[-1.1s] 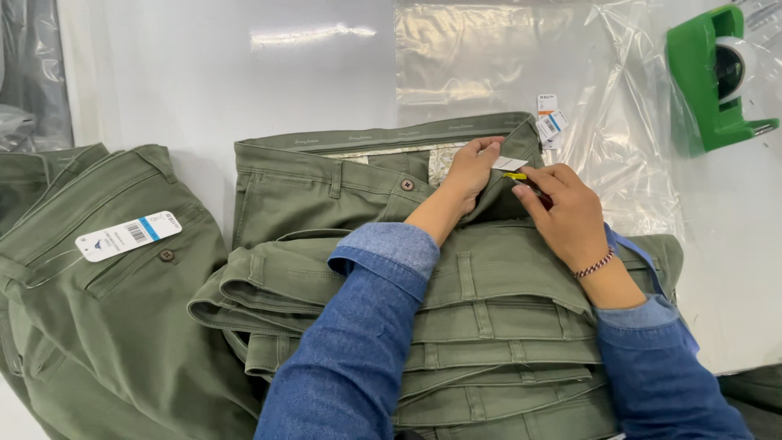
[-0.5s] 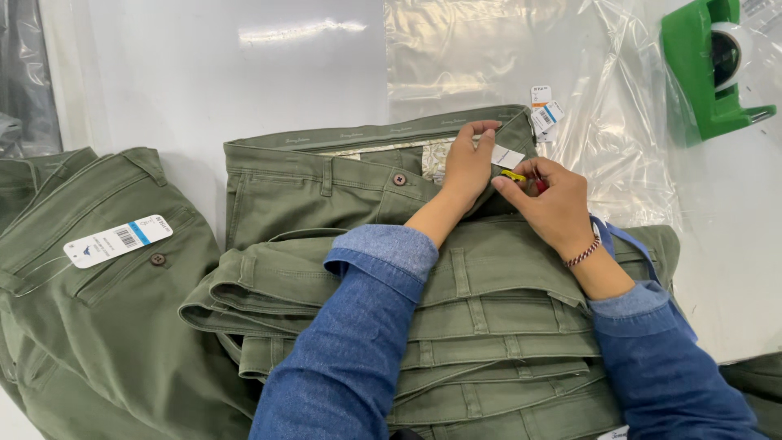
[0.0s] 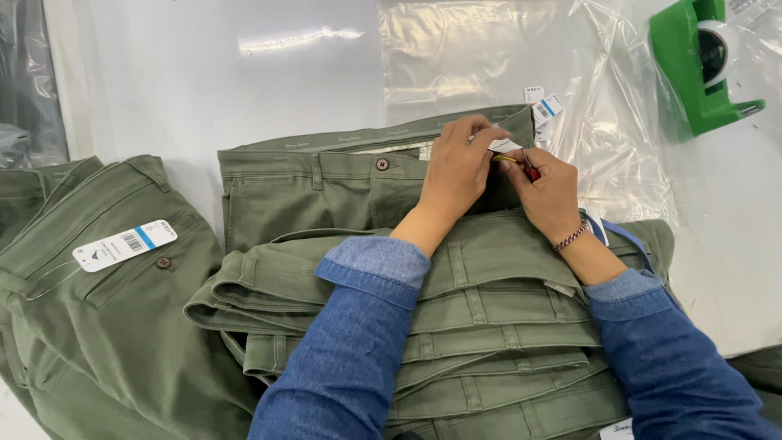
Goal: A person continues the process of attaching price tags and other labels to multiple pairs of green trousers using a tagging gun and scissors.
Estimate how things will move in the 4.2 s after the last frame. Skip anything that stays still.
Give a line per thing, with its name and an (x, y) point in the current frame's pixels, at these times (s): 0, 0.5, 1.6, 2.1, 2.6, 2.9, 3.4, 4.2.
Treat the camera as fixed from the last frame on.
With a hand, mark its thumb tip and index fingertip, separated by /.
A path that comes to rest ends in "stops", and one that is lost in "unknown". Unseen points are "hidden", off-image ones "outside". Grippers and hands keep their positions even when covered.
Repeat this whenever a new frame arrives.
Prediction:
red-handled thread snips: (529, 170) (526, 165) (514, 157) (525, 157) (517, 159) (515, 167) (525, 175) (518, 171)
small yellow sticker: (502, 158) hidden hidden (483, 148) (484, 152) (484, 154) (493, 158) (483, 152)
left hand: (489, 158)/(503, 135) (488, 163)/(503, 145) (485, 151)/(489, 148) (479, 148)/(481, 150) (487, 154)/(486, 158) (476, 143)/(477, 151) (485, 149)/(486, 154) (476, 142)/(476, 147)
right hand: (505, 167)/(507, 164) (500, 164)/(503, 160) (492, 155)/(497, 156) (508, 153)/(508, 158) (493, 158)/(496, 158) (500, 163)/(500, 167) (496, 150)/(500, 173) (483, 164)/(498, 179)

